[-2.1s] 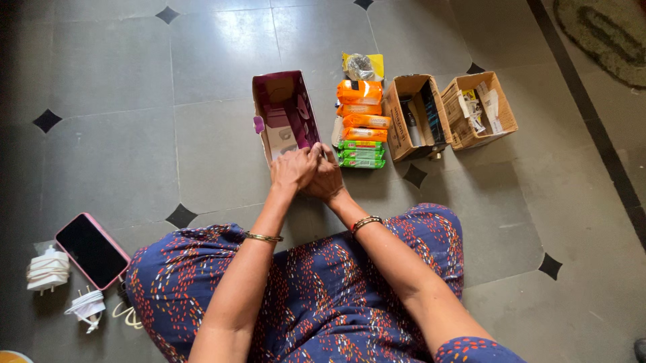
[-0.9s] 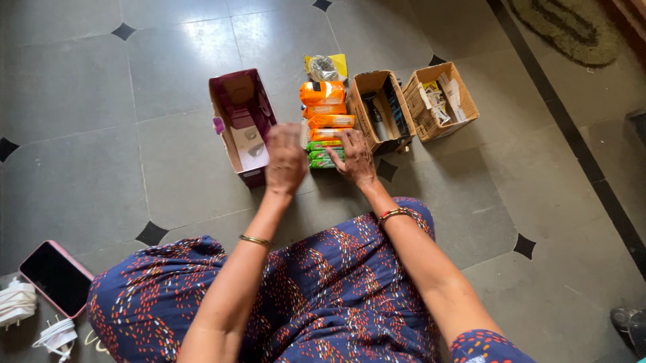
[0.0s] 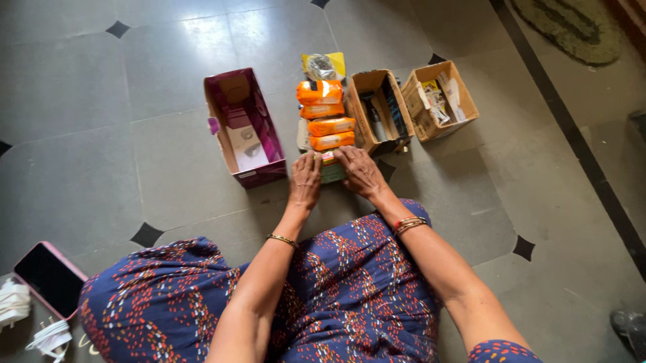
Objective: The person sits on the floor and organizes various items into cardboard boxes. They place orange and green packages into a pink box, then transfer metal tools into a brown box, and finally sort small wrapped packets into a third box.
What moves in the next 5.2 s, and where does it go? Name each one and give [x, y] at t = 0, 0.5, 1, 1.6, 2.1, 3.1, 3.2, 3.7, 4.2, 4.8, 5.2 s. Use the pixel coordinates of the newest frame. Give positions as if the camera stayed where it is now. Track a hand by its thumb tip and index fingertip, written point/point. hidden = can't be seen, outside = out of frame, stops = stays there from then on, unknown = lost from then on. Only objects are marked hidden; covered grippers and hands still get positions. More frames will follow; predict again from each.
bunch of green soap packs: [332, 168] [288, 136] [246, 145] [250, 147] [253, 159] stops
orange soap pack: [332, 141] [332, 141] [332, 141] [332, 141] [332, 141] [331, 170] [332, 170] [302, 128] [253, 120] [254, 125] [255, 136]
left hand: [315, 173]/[318, 152] [272, 145]/[268, 116] [247, 168]/[229, 137] [250, 164]/[234, 139] [235, 145]/[235, 148] [316, 187]/[309, 159] [316, 187]/[310, 154] [298, 151]/[297, 112] [241, 143]/[234, 118] [241, 133]/[239, 128] [244, 143]/[241, 140]
right hand: [344, 181]/[337, 152] [303, 152]/[293, 113] [263, 154]/[248, 124] [270, 155]/[255, 131] [262, 142]/[267, 147] [346, 171]/[350, 160] [345, 172]/[346, 160] [312, 151]/[317, 114] [265, 130]/[252, 107] [261, 131]/[250, 119] [258, 137]/[257, 132]

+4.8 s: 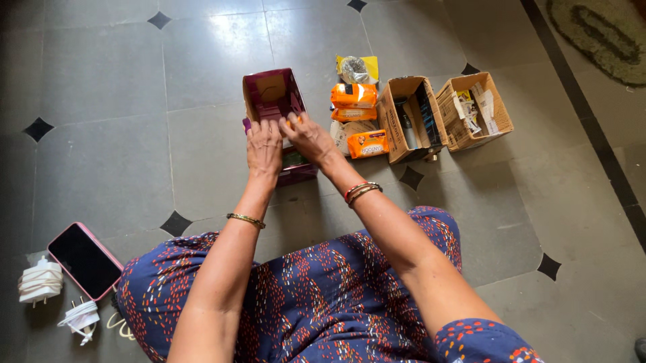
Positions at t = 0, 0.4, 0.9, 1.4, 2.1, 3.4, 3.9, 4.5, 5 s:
orange soap pack: [286, 125] [284, 136] [283, 147] [290, 162] stops
orange soap pack: [367, 144] [367, 144] [367, 144] [367, 144] [378, 147] [284, 129] [278, 132] hidden hidden
left hand: [274, 133]/[273, 128] [275, 143]/[273, 140] [276, 150]/[272, 149] [322, 145]/[326, 122] [374, 168]/[371, 138] [273, 135]/[271, 129] [273, 146]/[270, 136] [278, 149]/[277, 129] [286, 153]/[280, 143]
right hand: [294, 132]/[284, 119] [290, 137]/[289, 133] [289, 141]/[293, 146] [350, 138]/[350, 120] [379, 159]/[392, 133] [287, 134]/[280, 117] [286, 137]/[285, 123] [287, 146]/[280, 127] [296, 156]/[289, 134]

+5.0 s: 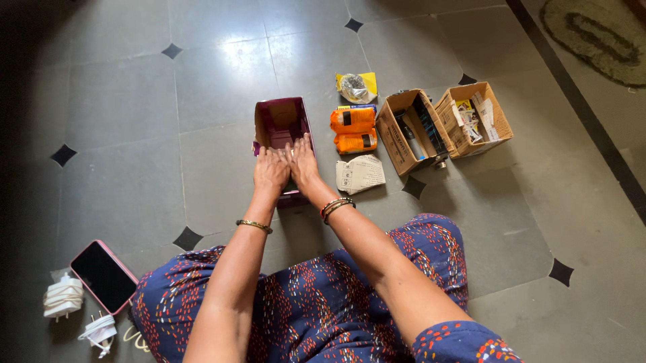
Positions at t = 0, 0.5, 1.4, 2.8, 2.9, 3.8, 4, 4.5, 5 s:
orange soap pack: [352, 120] [352, 120] [352, 120] [282, 134] [278, 134] [282, 157] [282, 159] [280, 155] [279, 147]
left hand: [283, 161]/[277, 151] [292, 167]/[288, 153] [343, 136]/[329, 111] [261, 149]/[264, 129] [260, 147]/[262, 129] [274, 152]/[272, 144] [276, 152]/[271, 141] [274, 150]/[270, 141] [334, 142]/[337, 117]
right hand: [293, 163]/[286, 142] [301, 169]/[288, 151] [365, 131]/[377, 106] [298, 138]/[288, 122] [297, 139]/[284, 123] [285, 145]/[286, 141] [287, 147]/[287, 146] [282, 147]/[280, 142] [354, 139]/[359, 123]

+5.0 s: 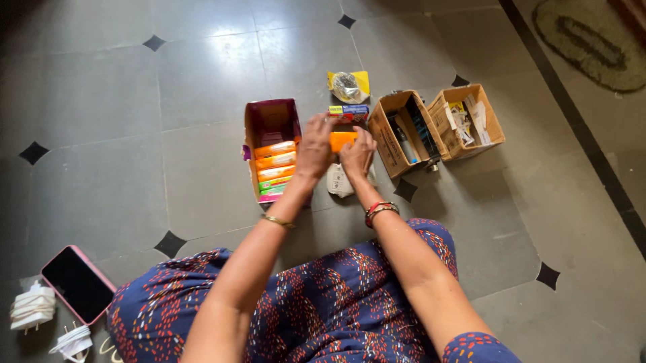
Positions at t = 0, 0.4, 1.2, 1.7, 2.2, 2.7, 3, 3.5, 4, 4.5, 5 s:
orange soap pack: [343, 141] [350, 140] [297, 118] [264, 122] [266, 129] [268, 135] stops
blue soap bar pack: [349, 113] [349, 113] [349, 113] [349, 113] [349, 113] [349, 113] [349, 113] [349, 113] [357, 107] [352, 128] [275, 113]
left hand: [331, 146]/[335, 120] [343, 149]/[330, 125] [283, 144]/[271, 109] [245, 133]/[244, 113] [253, 134]/[250, 123] [245, 147]/[256, 128] [256, 143]/[257, 123] [312, 108]/[304, 86] [347, 119]/[341, 93] [337, 127]/[338, 122] [254, 134]/[258, 109]
right hand: [350, 142]/[356, 127] [362, 151]/[370, 129] [313, 129]/[313, 104] [280, 136]/[274, 110] [279, 128]/[278, 127] [276, 137]/[271, 121] [273, 139]/[267, 118] [318, 109]/[319, 88] [358, 117]/[362, 88] [359, 136]/[359, 119] [292, 122]/[287, 103]

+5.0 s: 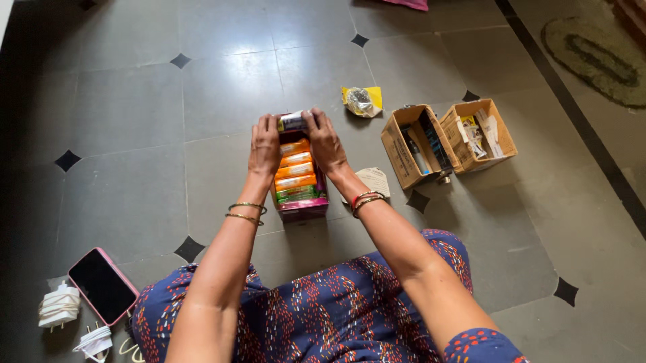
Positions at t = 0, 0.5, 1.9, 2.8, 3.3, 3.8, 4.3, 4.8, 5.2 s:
blue soap bar pack: [293, 122] [288, 127] [282, 129] stops
steel scrubber pack with white back: [370, 185] [370, 185] [370, 185] [370, 173] [311, 153] [299, 184] [293, 182] stops
steel scrubber on yellow card: [361, 101] [361, 101] [361, 101] [361, 101] [361, 101] [361, 101] [361, 101] [367, 84] [346, 110]
left hand: [273, 141]/[277, 118] [268, 134]/[267, 124] [288, 154]/[273, 136] [365, 177]/[363, 173] [308, 163]/[298, 149] [294, 179]/[291, 182] [343, 104]/[346, 88] [351, 94]/[352, 72] [345, 113]/[354, 89]
right hand: [310, 130]/[305, 111] [298, 131]/[290, 119] [296, 153]/[284, 138] [383, 157]/[378, 158] [315, 164]/[324, 139] [304, 183]/[305, 181] [349, 107]/[352, 87] [360, 96]/[366, 69] [357, 107]/[356, 92]

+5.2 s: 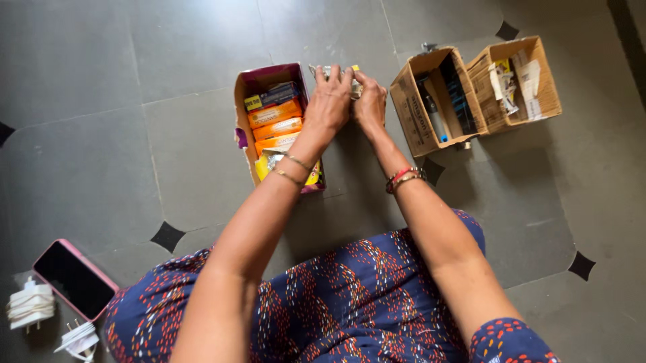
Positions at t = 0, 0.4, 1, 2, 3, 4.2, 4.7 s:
purple cardboard box: [278, 129] [278, 129] [278, 129] [252, 133] [178, 138] [190, 154] [190, 154]
steel scrubber on yellow card: [340, 81] [286, 108] [278, 143] [247, 133] [177, 133] [183, 148] [183, 148]
brown cardboard box with dark interior: [436, 101] [436, 101] [436, 101] [436, 101] [436, 101] [421, 137] [362, 155]
left hand: [338, 98]/[348, 71] [276, 140]/[273, 112] [274, 169]/[264, 144] [237, 151]/[229, 124] [183, 146]/[169, 121] [399, 171]/[379, 143] [347, 162]/[307, 140]
right hand: [351, 90]/[351, 71] [297, 131]/[288, 108] [286, 179]/[278, 151] [264, 158]/[244, 124] [296, 133]/[302, 101] [443, 149]/[432, 147] [341, 158]/[346, 154]

